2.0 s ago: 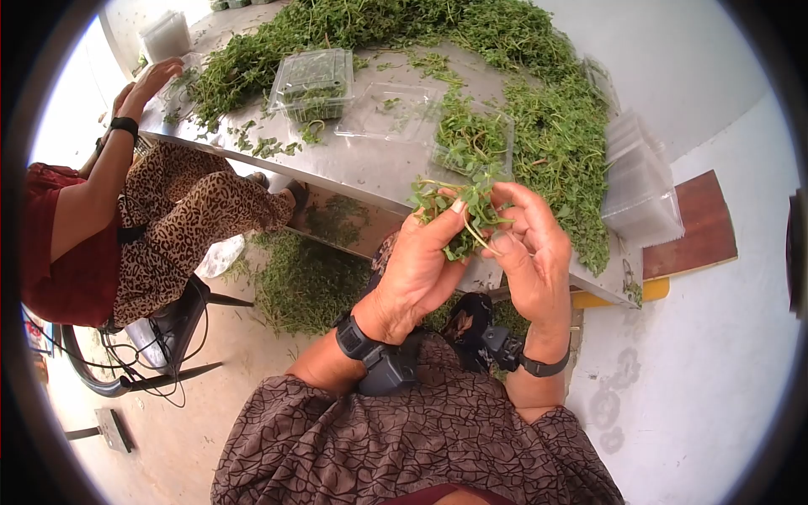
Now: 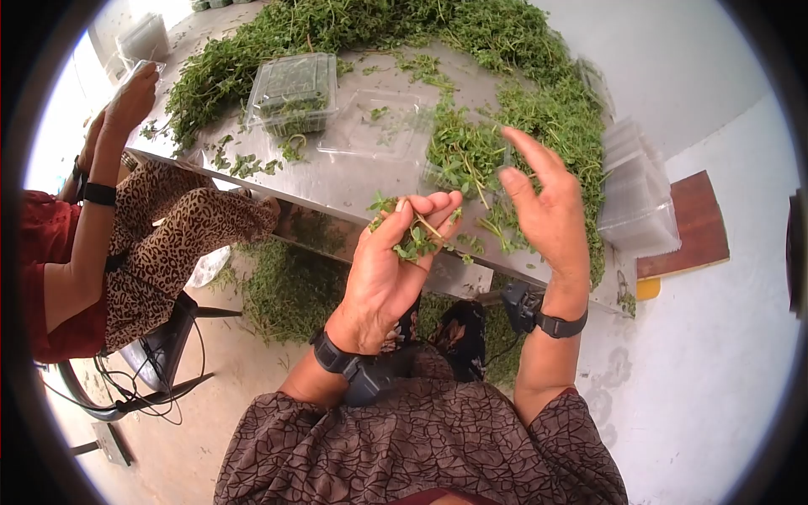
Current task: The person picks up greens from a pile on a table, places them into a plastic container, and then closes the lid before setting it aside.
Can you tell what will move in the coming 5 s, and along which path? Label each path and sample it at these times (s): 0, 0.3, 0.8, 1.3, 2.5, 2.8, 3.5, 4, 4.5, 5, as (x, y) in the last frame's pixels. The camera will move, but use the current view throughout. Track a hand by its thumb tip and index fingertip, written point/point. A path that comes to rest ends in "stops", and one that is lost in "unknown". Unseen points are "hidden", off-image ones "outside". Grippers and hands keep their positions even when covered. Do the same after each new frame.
small bunch of leafy sprigs: hidden (411, 231) (414, 237) (423, 251) (498, 142) (483, 151) (482, 163) hidden hidden hidden
right hand: (509, 165)/(517, 131) (480, 180)/(481, 155) (499, 207)/(507, 189) (510, 172)/(504, 163) (535, 244)/(530, 237) (533, 248)/(530, 240) stops

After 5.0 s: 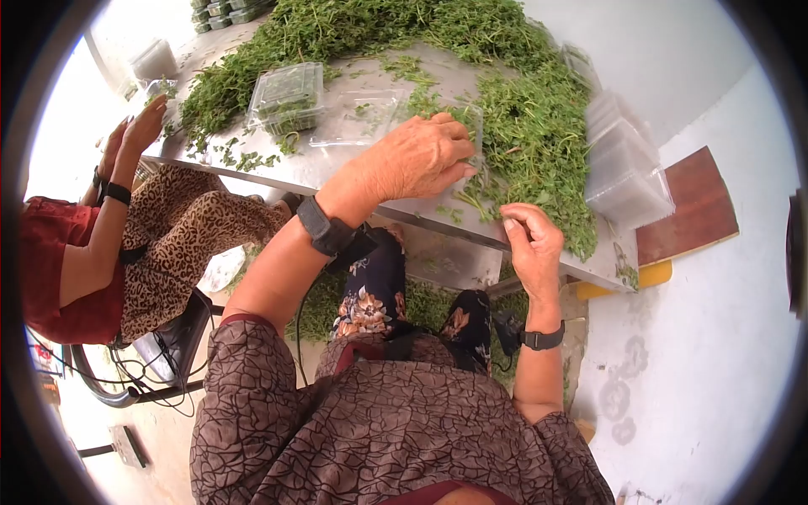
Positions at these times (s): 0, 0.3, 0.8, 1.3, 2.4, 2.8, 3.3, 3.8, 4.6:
handful of green stems: hidden hidden hidden (552, 134) (529, 174) (518, 86) (443, 122) stops
left hand: (464, 173)/(466, 154) (465, 176)/(457, 161) (454, 227)/(459, 211) (456, 236)/(458, 221) (457, 233)/(455, 219) (458, 237)/(454, 221) (457, 234)/(453, 221) (455, 234)/(455, 219) (398, 162)/(415, 146)
right hand: (510, 221)/(506, 212) (510, 221)/(506, 215) (531, 161)/(546, 142) (559, 132)/(561, 123) (537, 179)/(544, 177) (523, 96)/(518, 83) (503, 166)/(506, 143) (489, 201)/(493, 198) (521, 198)/(532, 181)

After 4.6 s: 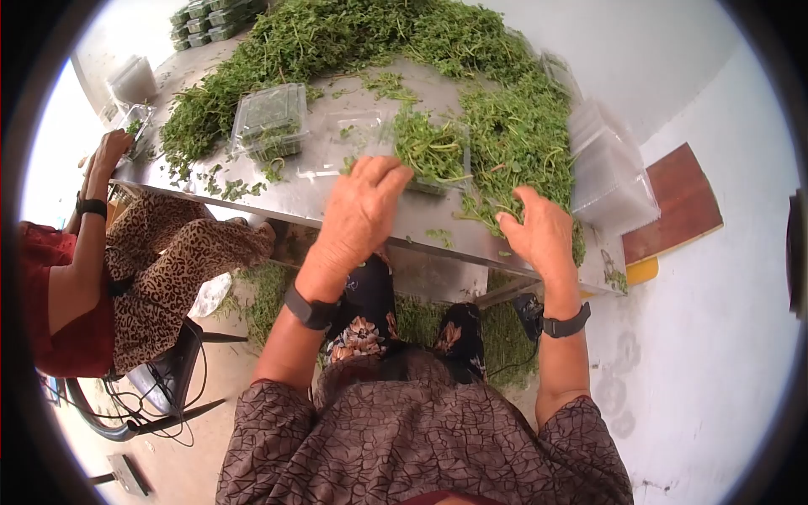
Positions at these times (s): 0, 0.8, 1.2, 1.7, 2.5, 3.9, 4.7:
clear plastic clamshell container: (394, 148) (391, 162) (388, 165) (404, 213) (425, 219) (428, 213) (428, 208)
handful of leafy greens: (508, 208) (496, 109) (425, 145) hidden hidden hidden hidden
left hand: (388, 188)/(405, 171) (316, 216)/(328, 182) (307, 210)/(316, 191) (423, 311)/(446, 298) (402, 186)/(415, 163) (389, 171)/(413, 157) (426, 185)/(446, 170)
right hand: (510, 215)/(520, 198) (499, 134)/(499, 122) (455, 168)/(460, 134) (438, 267)/(428, 244) (476, 258)/(466, 245) (490, 251)/(474, 243) (490, 247)/(470, 235)

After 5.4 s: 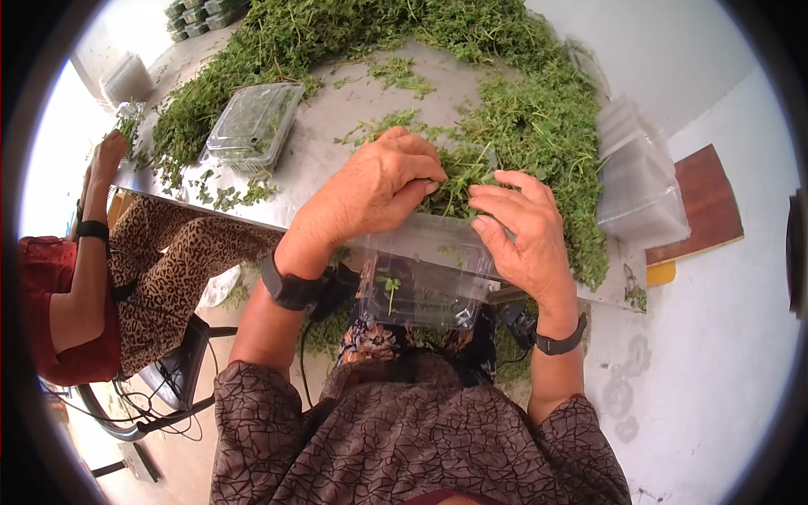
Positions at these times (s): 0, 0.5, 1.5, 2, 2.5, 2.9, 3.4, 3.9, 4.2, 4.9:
left hand: (426, 186)/(440, 174) (445, 190)/(450, 163) (461, 203)/(457, 183) (466, 197)/(468, 172) (464, 202)/(465, 179) (422, 175)/(440, 150) (335, 174)/(370, 164) (397, 222)/(414, 189) (414, 185)/(435, 162) (390, 151)/(410, 146)
right hand: (477, 221)/(479, 201) (494, 150)/(490, 127) (500, 161)/(499, 162) (494, 158)/(494, 158) (519, 138)/(518, 143) (536, 208)/(534, 182) (476, 221)/(479, 195) (467, 227)/(466, 187) (461, 224)/(461, 185) (474, 225)/(475, 187)

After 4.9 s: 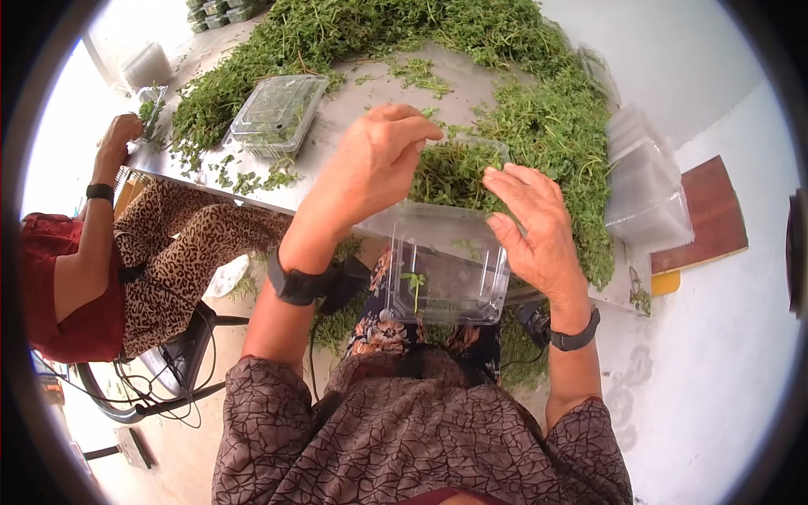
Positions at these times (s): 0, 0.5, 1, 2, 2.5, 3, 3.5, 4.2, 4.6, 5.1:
clear plastic clamshell container: (454, 220) (453, 217) (452, 219) (475, 168) (468, 172) (470, 168) (472, 174) (474, 176) (475, 172) (472, 200)
left hand: (412, 144)/(431, 139) (408, 167)/(428, 143) (388, 272)/(416, 248) (407, 168)/(414, 138) (376, 142)/(390, 137) (398, 211)/(405, 189) (411, 211)/(415, 197) (418, 182)/(418, 172) (399, 139)/(405, 119) (421, 179)/(425, 145)
right hand: (489, 217)/(491, 182) (526, 221)/(524, 184) (516, 288)/(509, 243) (523, 188)/(509, 178) (517, 181)/(509, 165) (534, 197)/(525, 167) (536, 218)/(527, 193) (529, 210)/(520, 192) (525, 199)/(520, 173) (531, 194)/(535, 158)

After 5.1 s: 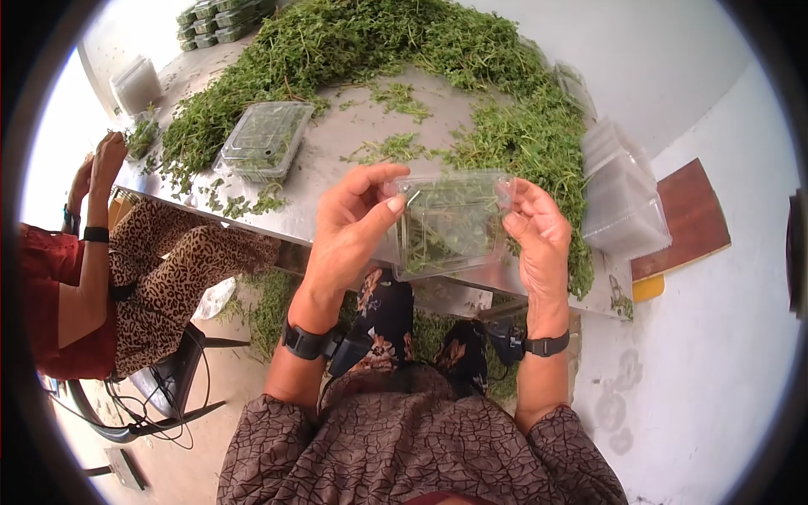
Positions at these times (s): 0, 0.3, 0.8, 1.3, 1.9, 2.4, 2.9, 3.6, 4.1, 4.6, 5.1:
clear plastic clamshell container: (452, 222) (446, 238) (454, 240) (452, 251) (452, 254) (447, 257) stops
left hand: (403, 203)/(407, 171) (394, 235)/(405, 203) (429, 231)/(438, 197) (407, 238)/(401, 215) (397, 253)/(393, 236) (380, 262)/(382, 247) (372, 262)/(376, 248) (372, 264)/(371, 254) (374, 263)/(374, 252) (377, 265)/(380, 253) (376, 261)/(382, 249)
right hand: (508, 213)/(511, 179) (513, 224)/(514, 200) (515, 225)/(513, 211) (515, 238)/(516, 226) (513, 247)/(519, 230) (512, 256)/(518, 241) (515, 259)/(518, 247) (515, 262)/(517, 251) (517, 260)/(518, 251) (519, 270)/(518, 258) (522, 266)/(523, 260)

